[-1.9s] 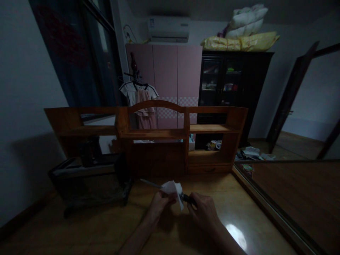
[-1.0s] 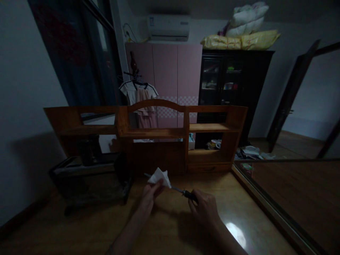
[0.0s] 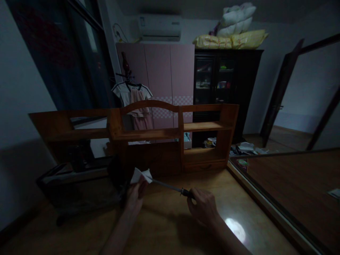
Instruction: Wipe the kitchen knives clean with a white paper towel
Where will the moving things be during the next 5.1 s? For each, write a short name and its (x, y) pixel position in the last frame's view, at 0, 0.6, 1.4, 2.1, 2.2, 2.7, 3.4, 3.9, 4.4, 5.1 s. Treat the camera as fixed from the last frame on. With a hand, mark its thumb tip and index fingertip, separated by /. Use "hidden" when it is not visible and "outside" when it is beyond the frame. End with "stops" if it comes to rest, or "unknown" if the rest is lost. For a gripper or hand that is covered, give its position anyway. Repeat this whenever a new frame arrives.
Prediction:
white paper towel: (141, 176) (169, 188) (162, 182) (159, 180) (159, 180) (160, 181) (165, 183) (165, 183) (161, 182) (147, 175)
left hand: (143, 181)/(142, 178) (170, 192)/(169, 189) (163, 187)/(163, 185) (161, 185)/(161, 185) (161, 185)/(161, 185) (162, 186)/(162, 184) (167, 189)/(167, 185) (167, 190)/(166, 184) (163, 186)/(162, 183) (150, 182)/(148, 180)

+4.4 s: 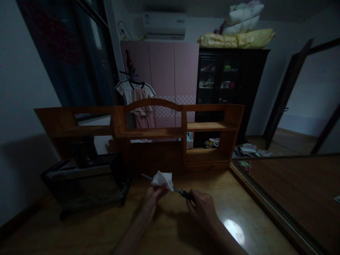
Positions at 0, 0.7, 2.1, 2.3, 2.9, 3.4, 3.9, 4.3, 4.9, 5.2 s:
white paper towel: (163, 181) (149, 174) hidden (171, 185) (154, 177) (151, 176) (148, 174) (171, 187) (168, 184) (169, 184)
left hand: (165, 185)/(164, 182) (151, 180)/(150, 178) unknown

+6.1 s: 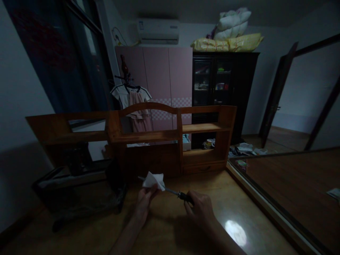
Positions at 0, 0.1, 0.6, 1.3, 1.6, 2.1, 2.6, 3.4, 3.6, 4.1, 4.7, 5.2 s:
white paper towel: (154, 181) (154, 181) (142, 177) (168, 191) (159, 184) (148, 179) (140, 179) (168, 190) (168, 191) (159, 185) (150, 179) (164, 187)
left hand: (156, 186)/(157, 184) (156, 186)/(156, 184) (143, 183)/(141, 181) (171, 198)/(169, 191) (163, 191)/(160, 186) (151, 187)/(149, 184) (143, 185)/(142, 181) (171, 197)/(170, 194) (172, 198)/(171, 193) (163, 189)/(162, 184) (153, 185)/(152, 182) (167, 191)/(165, 188)

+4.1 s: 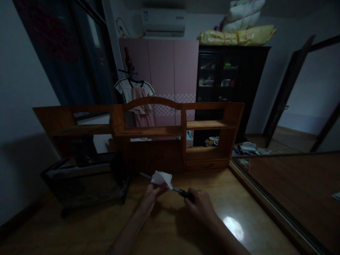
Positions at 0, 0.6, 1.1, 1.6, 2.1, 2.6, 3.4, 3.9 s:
black-handled honing steel: (171, 188) (171, 186) (166, 187) (170, 184) (181, 166) (174, 176) (180, 182) (192, 189)
white paper towel: (162, 179) (153, 173) (166, 181) (143, 173) (161, 176) (174, 190) (174, 190) (181, 198)
left hand: (165, 184)/(164, 179) (156, 179)/(155, 177) (169, 186)/(168, 183) (146, 176)/(145, 177) (158, 177)/(161, 178) (175, 190)/(178, 188) (176, 191)/(179, 196) (182, 197)/(183, 205)
right hand: (188, 199)/(189, 200) (188, 198)/(189, 199) (185, 196)/(184, 195) (189, 192)/(187, 190) (194, 184)/(191, 182) (184, 189)/(179, 194) (204, 173)/(195, 174) (202, 177)/(201, 183)

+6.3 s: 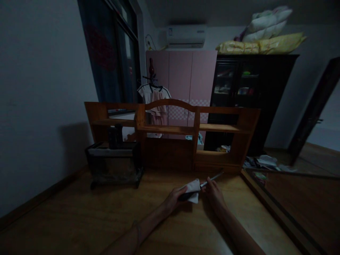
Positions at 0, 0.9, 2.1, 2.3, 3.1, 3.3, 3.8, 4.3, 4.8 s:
left hand: (187, 187)/(193, 187) (185, 186)/(190, 184) (183, 186)/(187, 184) (183, 187)/(187, 186) (185, 186)/(189, 185) (183, 184)/(186, 184) (184, 185)/(187, 185) (180, 179)/(187, 182) (193, 198)/(194, 187)
right hand: (208, 179)/(206, 184) (204, 180)/(204, 181) (207, 180)/(208, 180) (208, 179)/(209, 181) (208, 179)/(209, 181) (209, 179)/(210, 181) (205, 180)/(207, 182) (210, 178)/(212, 180) (206, 180)/(208, 181)

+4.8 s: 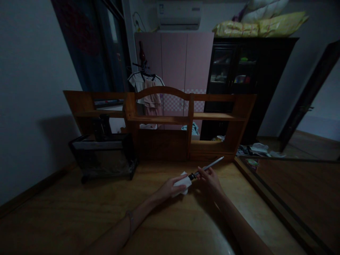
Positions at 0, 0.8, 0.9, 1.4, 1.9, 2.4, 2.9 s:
white paper towel: (183, 183) (182, 179) (182, 174) (182, 178) (184, 178) (182, 180) (177, 179)
left hand: (186, 187)/(188, 176) (182, 177)/(187, 178) (185, 180)/(186, 171) (181, 176)/(187, 172) (181, 177)/(183, 187) (175, 174)/(177, 176) (172, 171)/(176, 173)

